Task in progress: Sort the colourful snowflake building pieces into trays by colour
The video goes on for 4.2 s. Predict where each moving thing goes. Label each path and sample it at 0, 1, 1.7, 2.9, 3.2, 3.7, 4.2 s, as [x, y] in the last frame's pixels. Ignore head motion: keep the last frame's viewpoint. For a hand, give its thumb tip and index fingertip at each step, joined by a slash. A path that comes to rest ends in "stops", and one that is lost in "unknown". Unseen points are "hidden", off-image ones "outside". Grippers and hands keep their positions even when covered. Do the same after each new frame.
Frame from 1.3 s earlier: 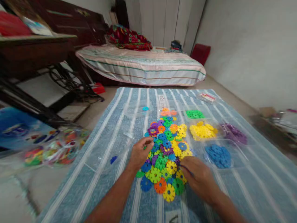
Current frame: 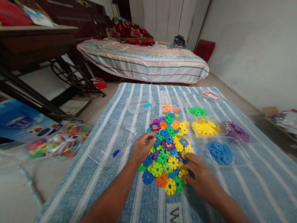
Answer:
purple snowflake piece: [169, 145] [169, 145] [169, 145] [169, 145] [169, 145] [167, 143] [229, 124]
right hand: [188, 175]/[184, 173] [180, 163]/[175, 162] [184, 176]/[183, 181] [173, 154]/[168, 153] [201, 111]/[201, 107] [169, 148]/[166, 146] [227, 130]/[224, 129]

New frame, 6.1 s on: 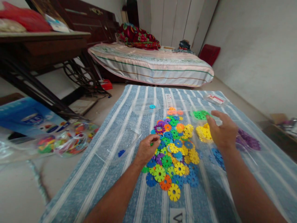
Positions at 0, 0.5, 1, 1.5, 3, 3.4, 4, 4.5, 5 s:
lime green snowflake piece: [159, 173] [159, 173] [161, 176] hidden [136, 138] stops
lime green snowflake piece: [153, 171] [153, 171] hidden hidden [158, 172] [144, 155] [126, 134] [130, 135] [130, 135]
left hand: [160, 141]/[160, 139] [155, 145]/[157, 142] [161, 184]/[163, 170] [163, 184]/[162, 190] [158, 181]/[156, 174] [154, 171]/[154, 176] [122, 131]/[122, 135] [123, 134]/[121, 135] [171, 174]/[169, 174]
right hand: [207, 118]/[208, 116] [190, 140]/[187, 139] [190, 142]/[187, 141] stops

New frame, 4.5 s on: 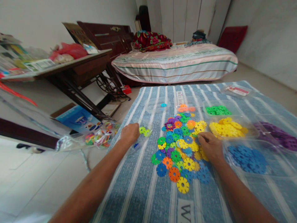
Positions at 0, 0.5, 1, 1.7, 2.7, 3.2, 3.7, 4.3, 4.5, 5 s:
lime green snowflake piece: [181, 165] hidden hidden [181, 167] [143, 130] stops
orange snowflake piece: [174, 175] [174, 175] [174, 175] [174, 175] [174, 175] [173, 176] [175, 160] [186, 105] hidden hidden
left hand: [137, 129]/[136, 130] [179, 166]/[178, 166] [179, 170]/[181, 165] [182, 168]/[179, 169] [140, 127]/[140, 129] [171, 181]/[172, 173] [173, 158]/[171, 160] [178, 121]/[178, 124] [169, 154]/[169, 158] [168, 165]/[167, 162]

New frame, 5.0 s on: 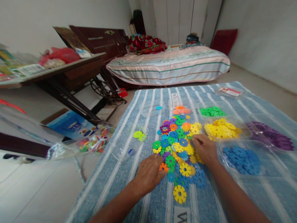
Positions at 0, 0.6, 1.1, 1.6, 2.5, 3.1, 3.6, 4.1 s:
orange snowflake piece: [164, 168] [171, 129] [180, 109] hidden hidden hidden hidden hidden
blue snowflake piece: [157, 178] [157, 178] [157, 178] [159, 179] [216, 135] hidden hidden hidden
blue snowflake piece: [182, 182] [182, 182] [182, 182] [182, 182] [182, 182] [181, 177] [181, 173] hidden
left hand: [163, 172]/[163, 168] [171, 127]/[168, 129] [167, 147]/[165, 149] [156, 184]/[158, 178] [215, 142]/[218, 143] [184, 184]/[181, 179] [181, 173]/[177, 173] [215, 160]/[213, 162]

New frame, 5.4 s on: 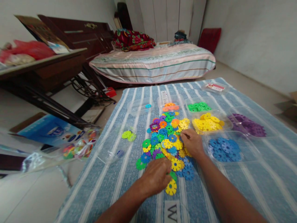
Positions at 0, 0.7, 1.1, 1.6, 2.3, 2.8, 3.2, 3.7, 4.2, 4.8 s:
yellow snowflake piece: [171, 187] [171, 187] [171, 189] [202, 121] hidden hidden hidden hidden hidden hidden
large green snowflake piece: [173, 177] [173, 177] [173, 177] [173, 177] [173, 178] [172, 166] [196, 103] hidden hidden hidden
left hand: [166, 178]/[168, 176] [172, 190]/[172, 180] [167, 193]/[169, 189] [199, 127]/[197, 125] [170, 186]/[171, 175] [169, 165]/[167, 164] [191, 105]/[190, 105] [162, 151]/[163, 155] [156, 162]/[158, 159] [163, 160]/[161, 162]

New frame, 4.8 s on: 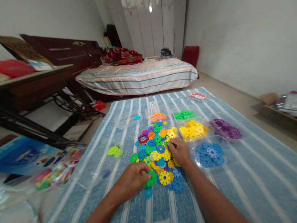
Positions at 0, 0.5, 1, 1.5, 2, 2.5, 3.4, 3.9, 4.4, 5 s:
large green snowflake piece: [151, 178] [166, 146] hidden hidden hidden hidden hidden hidden hidden hidden
yellow snowflake piece: [165, 178] [165, 178] [165, 178] [165, 178] [166, 183] [184, 133] hidden hidden hidden hidden
small light blue snowflake piece: [148, 193] [148, 193] [148, 193] [148, 193] [148, 193] [148, 193] [156, 187] [160, 183] hidden hidden
left hand: [151, 177]/[150, 179] [164, 146]/[164, 146] [164, 132]/[165, 133] [154, 179]/[155, 183] [161, 185]/[162, 185] [182, 135]/[182, 131] [163, 182]/[159, 180] [162, 181]/[158, 182] [180, 175]/[178, 180] [175, 194]/[175, 195]

